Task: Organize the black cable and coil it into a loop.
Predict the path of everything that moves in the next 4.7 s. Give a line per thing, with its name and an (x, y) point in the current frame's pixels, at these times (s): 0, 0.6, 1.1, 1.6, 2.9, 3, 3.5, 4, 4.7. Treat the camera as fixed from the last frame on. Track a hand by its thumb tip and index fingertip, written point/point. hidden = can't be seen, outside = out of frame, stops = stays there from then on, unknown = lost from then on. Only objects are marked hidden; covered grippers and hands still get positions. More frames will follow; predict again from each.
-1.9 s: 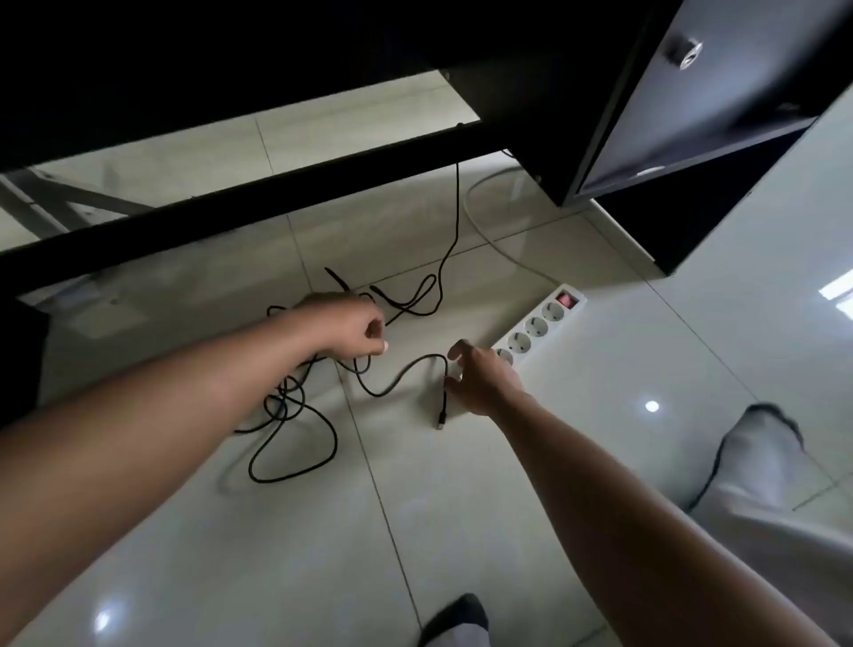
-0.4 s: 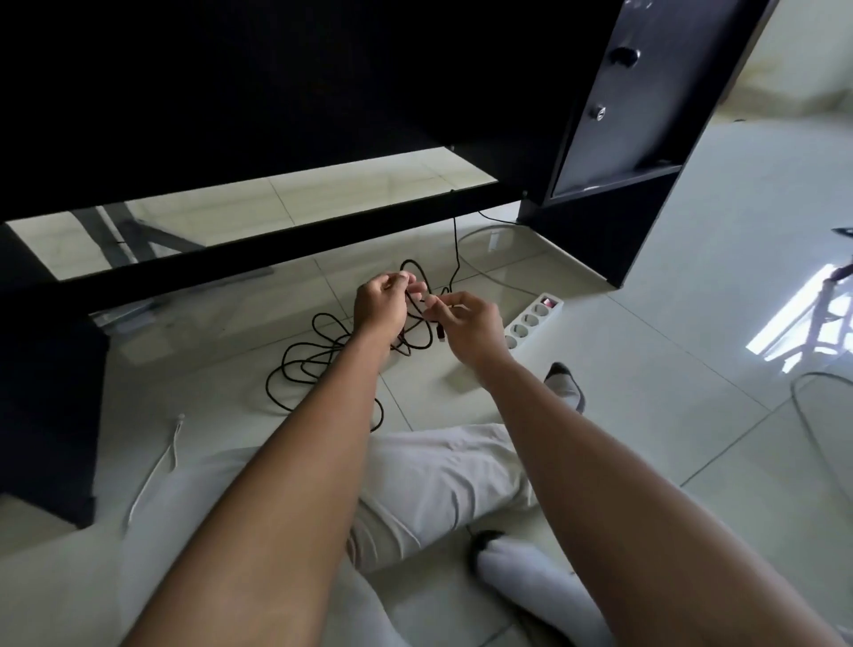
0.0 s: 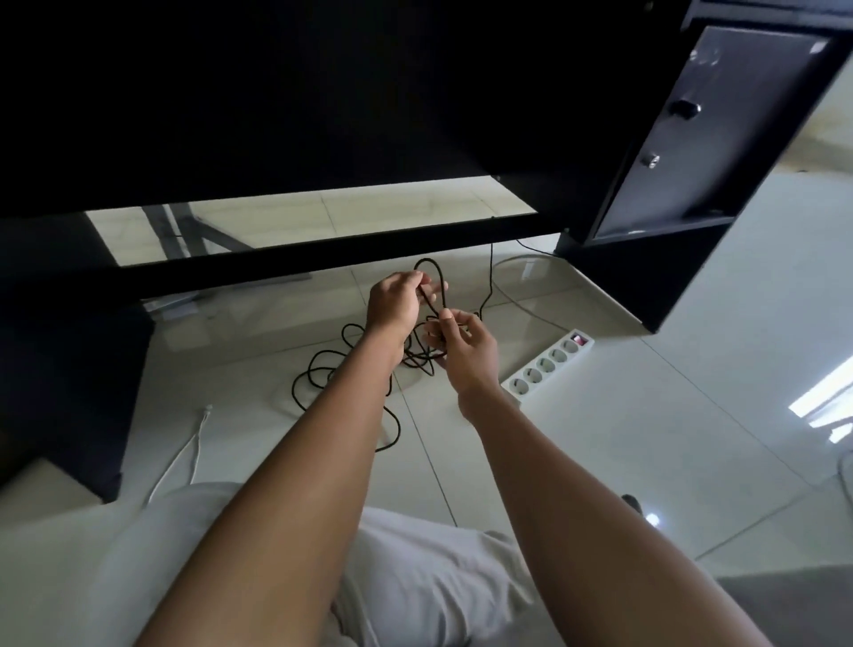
black cable: (420, 334) (443, 328) (421, 350) (422, 355) (447, 361) (450, 361) (442, 358) (432, 366) (441, 362)
left hand: (413, 273)/(429, 282) (440, 276)/(456, 293) (402, 323)/(415, 333) (408, 341)/(416, 354) (456, 364)/(473, 375) (462, 363)/(476, 369) (455, 353)/(470, 376) (403, 334)/(418, 351) (445, 363)/(452, 389)
right hand: (445, 314)/(438, 320) (458, 320)/(447, 331) (467, 382)/(471, 397) (467, 383)/(469, 400) (478, 364)/(475, 374) (475, 369)/(471, 374) (462, 379)/(474, 387) (475, 397)/(480, 417) (467, 380)/(473, 391)

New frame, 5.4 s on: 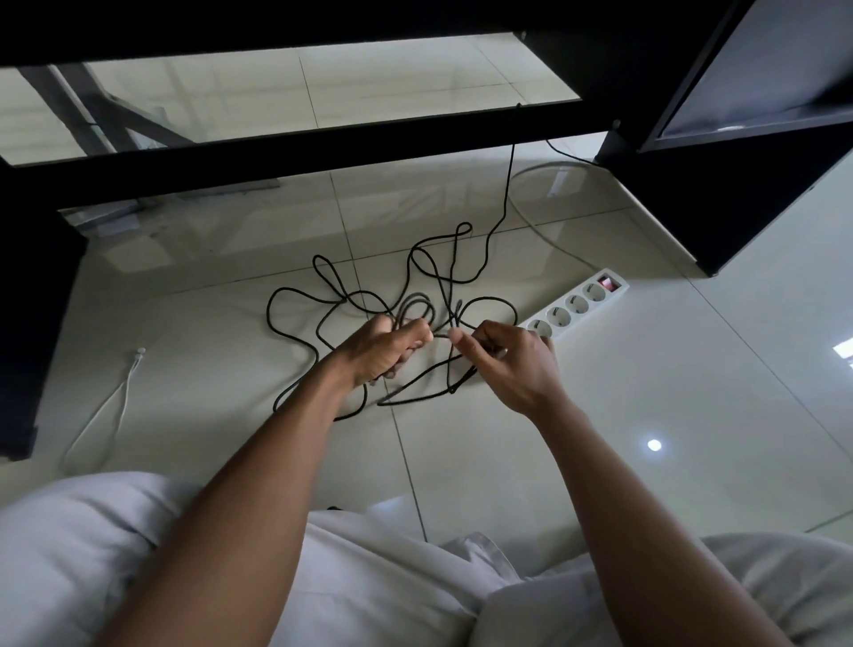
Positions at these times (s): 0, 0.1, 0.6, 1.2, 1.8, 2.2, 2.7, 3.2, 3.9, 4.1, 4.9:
black cable: (416, 315) (405, 313) (411, 323) (400, 307) (394, 294) (458, 320) (520, 337) (509, 320) (469, 368) (511, 318) (519, 321)
left hand: (434, 334)/(411, 346) (405, 318)/(384, 330) (421, 309)/(441, 332) (418, 292)/(429, 319) (417, 281)/(415, 301) (455, 345)/(445, 298) (448, 356)/(409, 359) (430, 337)/(371, 338) (413, 311)/(397, 315) (411, 309)/(391, 319) (473, 346)/(456, 367)
right hand: (454, 334)/(494, 360) (472, 329)/(497, 352) (465, 321)/(454, 345) (434, 339)/(452, 371) (454, 349)/(437, 341) (438, 321)/(437, 333) (513, 283)/(526, 321) (503, 306)/(515, 338) (433, 325)/(443, 371) (463, 321)/(497, 342) (489, 301)/(500, 336)

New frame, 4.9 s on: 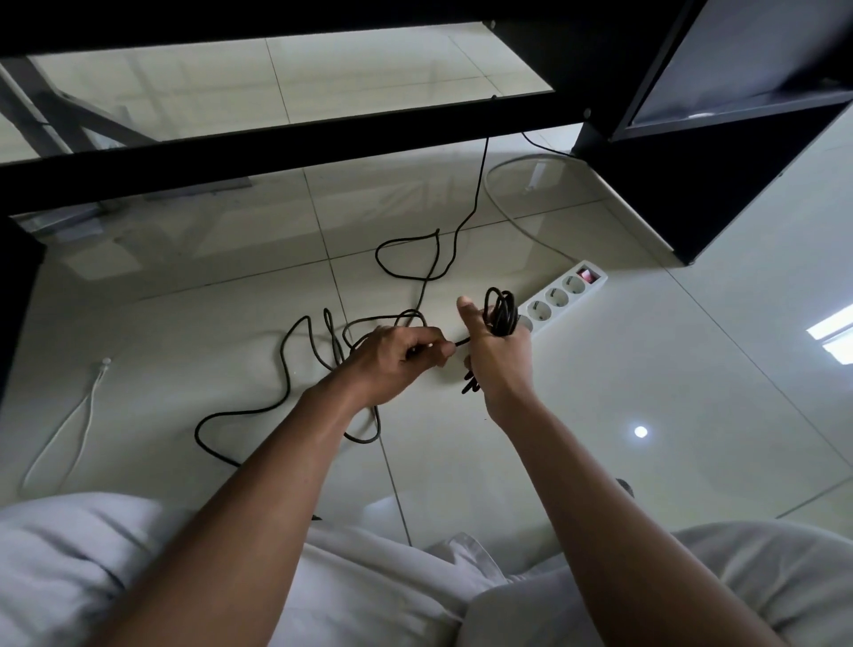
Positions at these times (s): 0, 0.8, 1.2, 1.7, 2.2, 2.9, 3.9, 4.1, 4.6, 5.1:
black cable: (497, 317) (510, 309) (459, 332) (474, 323) (494, 316) (497, 329) (444, 340) (465, 329) (496, 314) (492, 319)
left hand: (451, 345)/(435, 367) (409, 342)/(361, 338) (434, 358)/(395, 334) (409, 322)/(367, 330) (405, 296)/(377, 327) (462, 333)/(422, 368) (449, 384)/(430, 358) (430, 340)/(392, 334) (408, 290)/(392, 327) (465, 337)/(453, 365)
right hand: (466, 298)/(478, 333) (484, 296)/(495, 328) (443, 316)/(418, 341) (433, 320)/(485, 342) (469, 289)/(477, 329) (521, 275)/(495, 316) (431, 332)/(419, 343) (451, 312)/(465, 351) (445, 292)/(496, 332) (451, 309)/(468, 332)

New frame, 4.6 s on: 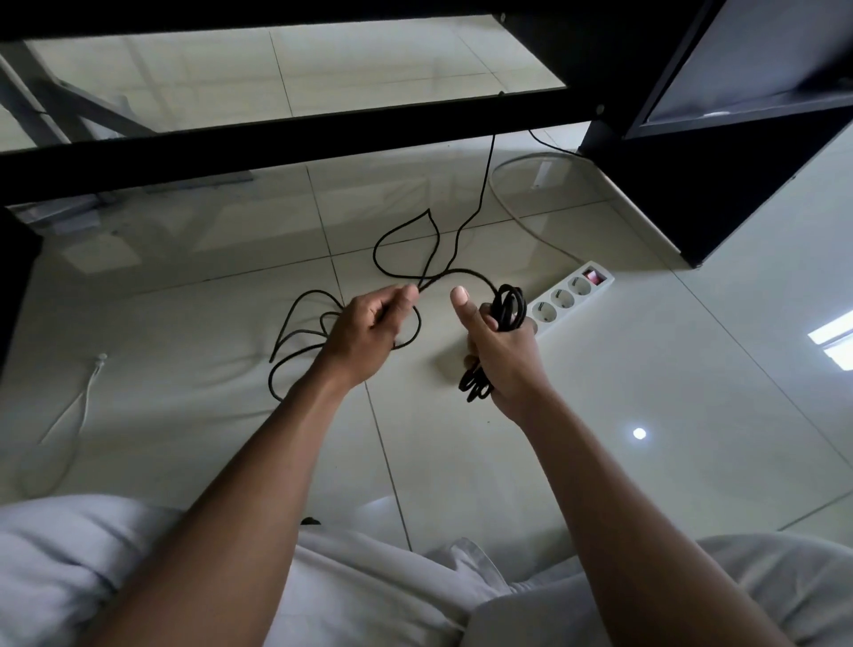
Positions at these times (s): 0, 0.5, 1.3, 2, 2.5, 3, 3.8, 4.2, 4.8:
black cable: (504, 315) (500, 320) (508, 315) (448, 322) (417, 328) (338, 313) (404, 341) (363, 294) (407, 344)
left hand: (414, 289)/(396, 326) (472, 338)/(459, 366) (469, 337)/(462, 373) (487, 334)/(479, 310) (440, 298)/(452, 322) (333, 255)/(337, 280) (441, 315)/(441, 345) (403, 290)/(395, 319) (447, 330)/(421, 356)
right hand: (453, 292)/(503, 333) (458, 309)/(475, 334) (458, 292)/(478, 319) (439, 343)/(453, 302) (409, 360)/(464, 285) (478, 319)/(497, 357) (436, 326)/(460, 342) (464, 310)/(489, 341) (476, 284)/(473, 316)

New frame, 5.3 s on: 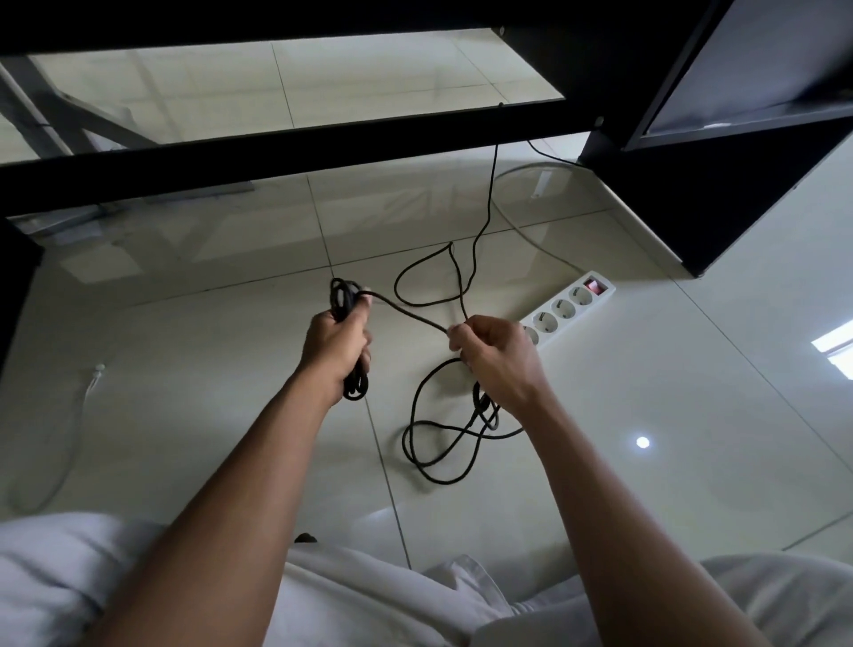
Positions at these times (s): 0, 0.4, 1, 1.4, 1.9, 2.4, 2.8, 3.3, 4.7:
black cable: (349, 320) (387, 339) (349, 328) (350, 347) (358, 345) (349, 335) (367, 349) (362, 347) (376, 339)
left hand: (369, 294)/(362, 326) (437, 309)/(415, 335) (339, 264)/(354, 298) (332, 255)/(342, 293) (331, 256)/(347, 298) (319, 246)/(338, 286) (369, 257)/(370, 295) (401, 297)/(384, 323) (419, 306)/(405, 341)
right hand: (453, 328)/(454, 352) (422, 336)/(426, 347) (425, 401)/(437, 391) (396, 416)/(408, 398) (378, 382)/(398, 374) (402, 402)/(406, 409) (396, 375)/(388, 345) (442, 372)/(444, 376) (435, 342)/(432, 366)

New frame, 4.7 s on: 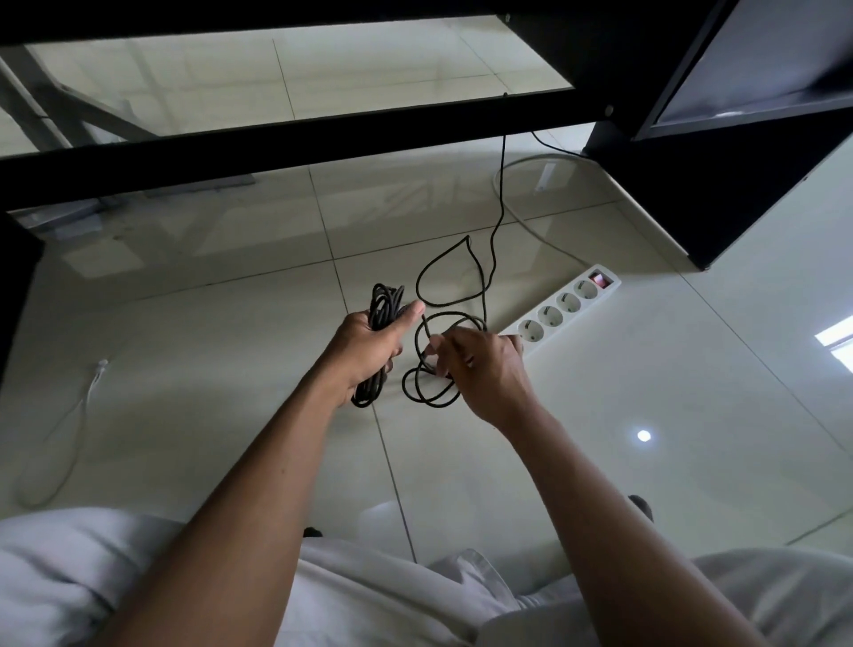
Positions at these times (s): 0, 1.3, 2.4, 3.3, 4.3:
black cable: (380, 334) (408, 336) (313, 304) (404, 323) (401, 331)
left hand: (423, 300)/(409, 335) (450, 296)/(460, 332) (315, 258)/(324, 289) (444, 313)/(411, 348) (436, 306)/(440, 332)
right hand: (439, 336)/(436, 360) (432, 327)/(434, 329) (450, 357)/(456, 383) (403, 378)/(424, 338) (444, 322)/(440, 327)

